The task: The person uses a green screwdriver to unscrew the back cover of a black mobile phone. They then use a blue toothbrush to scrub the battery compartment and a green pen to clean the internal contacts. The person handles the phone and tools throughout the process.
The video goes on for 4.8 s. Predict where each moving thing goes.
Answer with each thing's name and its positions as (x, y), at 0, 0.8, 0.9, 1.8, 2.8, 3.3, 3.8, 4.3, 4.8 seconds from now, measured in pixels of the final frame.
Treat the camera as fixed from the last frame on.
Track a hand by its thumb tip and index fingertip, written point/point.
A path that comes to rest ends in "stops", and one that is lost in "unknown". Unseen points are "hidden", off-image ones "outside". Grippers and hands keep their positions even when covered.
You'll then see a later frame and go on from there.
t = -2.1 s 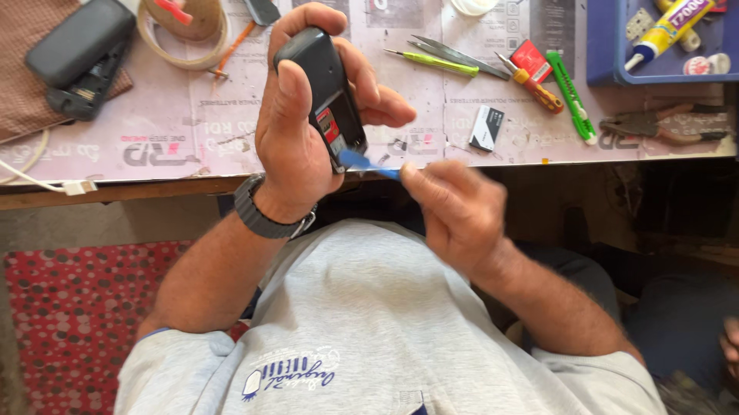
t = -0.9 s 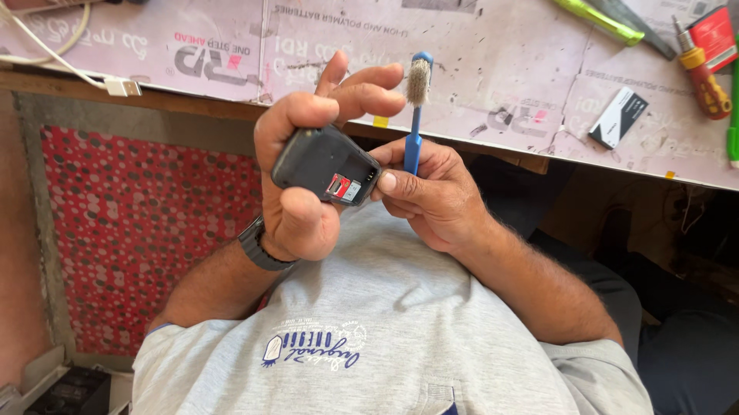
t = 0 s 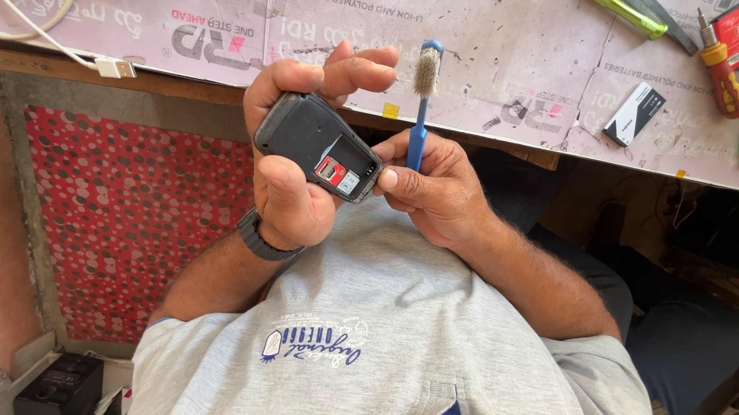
black mobile phone: (318, 148) (317, 137) (318, 137) (329, 99) (360, 57) (399, 64) stops
blue toothbrush: (419, 127) (417, 122) (418, 122) (584, 78) (557, 75) stops
green utility knife: outside outside outside outside outside (499, 181) (509, 167) (532, 198) (482, 172)
left hand: (270, 176)/(313, 86) (270, 159)/(310, 65) (276, 162)/(314, 62) (287, 91)/(351, 63) (314, 32)/(395, 8) (357, 33)/(443, 22) (358, 24)/(443, 23) (395, 44)/(444, 33) (394, 47)/(439, 34)
right hand: (392, 174)/(381, 164) (390, 170)/(378, 159) (391, 170)/(380, 160) (583, 125)/(605, 96) outside (501, 193)/(494, 168) (515, 190)/(505, 170) (512, 198)/(510, 169) (455, 158)/(457, 136)

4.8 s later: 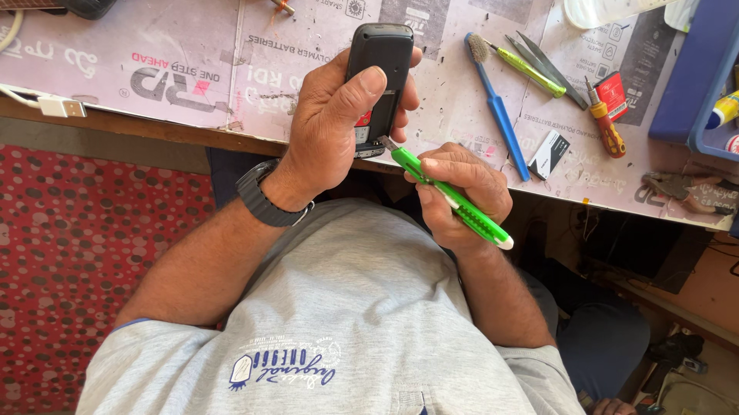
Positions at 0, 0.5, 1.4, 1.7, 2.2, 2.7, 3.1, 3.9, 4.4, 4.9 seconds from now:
green utility knife: (450, 194) (457, 200) (457, 197) (461, 204) (458, 200) (466, 199) (467, 200) (459, 204) (480, 189) (473, 182)
right hand: (422, 180)/(427, 160) (426, 181)/(432, 166) (424, 180)/(428, 166) (425, 180)/(430, 167) (426, 181)/(430, 167) (428, 176)/(433, 163) (429, 178)/(433, 164) (422, 184)/(427, 171) (442, 174)/(422, 149) (412, 157)/(415, 145)

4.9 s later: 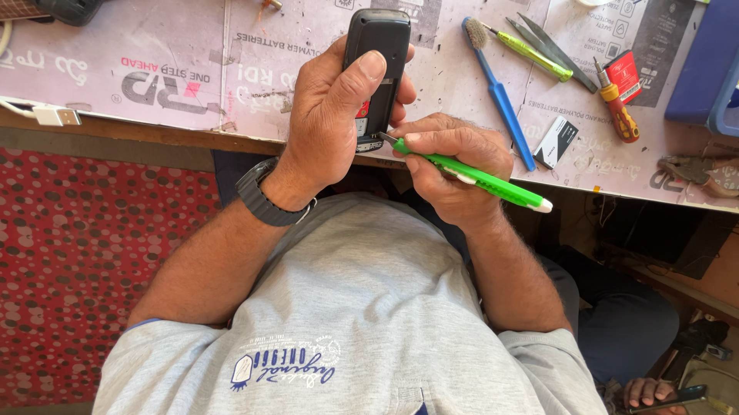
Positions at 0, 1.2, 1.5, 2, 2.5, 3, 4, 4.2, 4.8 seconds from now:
black mobile phone: (374, 80) (376, 82) (377, 81) (377, 80) (379, 80) (379, 82) (380, 82) (358, 76) (373, 72)
green utility knife: (471, 174) (473, 178) (475, 176) (472, 176) (474, 175) (477, 177) (479, 177) (555, 223) (659, 80)
left hand: (369, 59)/(403, 61) (374, 64)/(404, 56) (375, 63)/(404, 57) (376, 63)/(405, 58) (379, 64)/(407, 60) (378, 65)/(407, 58) (374, 64)/(405, 53) (359, 57)/(387, 49) (372, 48)/(398, 40)
right hand: (410, 149)/(412, 137) (411, 147)/(415, 139) (406, 142)/(414, 134) (412, 149)/(419, 142) (411, 146)/(419, 139) (412, 144)/(421, 138) (412, 153)/(420, 142) (480, 182)/(496, 159) (539, 103)/(566, 91)

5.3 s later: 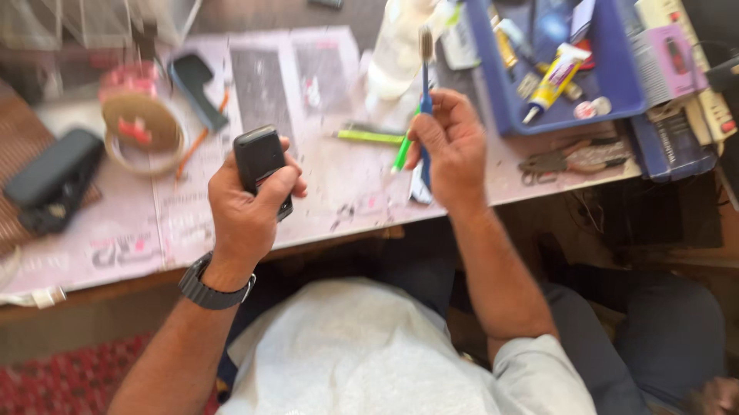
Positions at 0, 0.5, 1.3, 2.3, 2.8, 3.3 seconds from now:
black mobile phone: (263, 171) outside outside outside (270, 154) (250, 186)
blue toothbrush: (426, 107) (434, 84) (433, 84) (423, 82) (363, 233) (323, 227)
left hand: (287, 164)/(283, 141) outside outside outside (226, 133)/(293, 115) (206, 189)/(281, 154)
right hand: (418, 120)/(425, 101) (431, 92)/(444, 47) (432, 89)/(441, 46) (411, 99)/(432, 52) (368, 249)/(363, 211) (333, 244)/(306, 223)

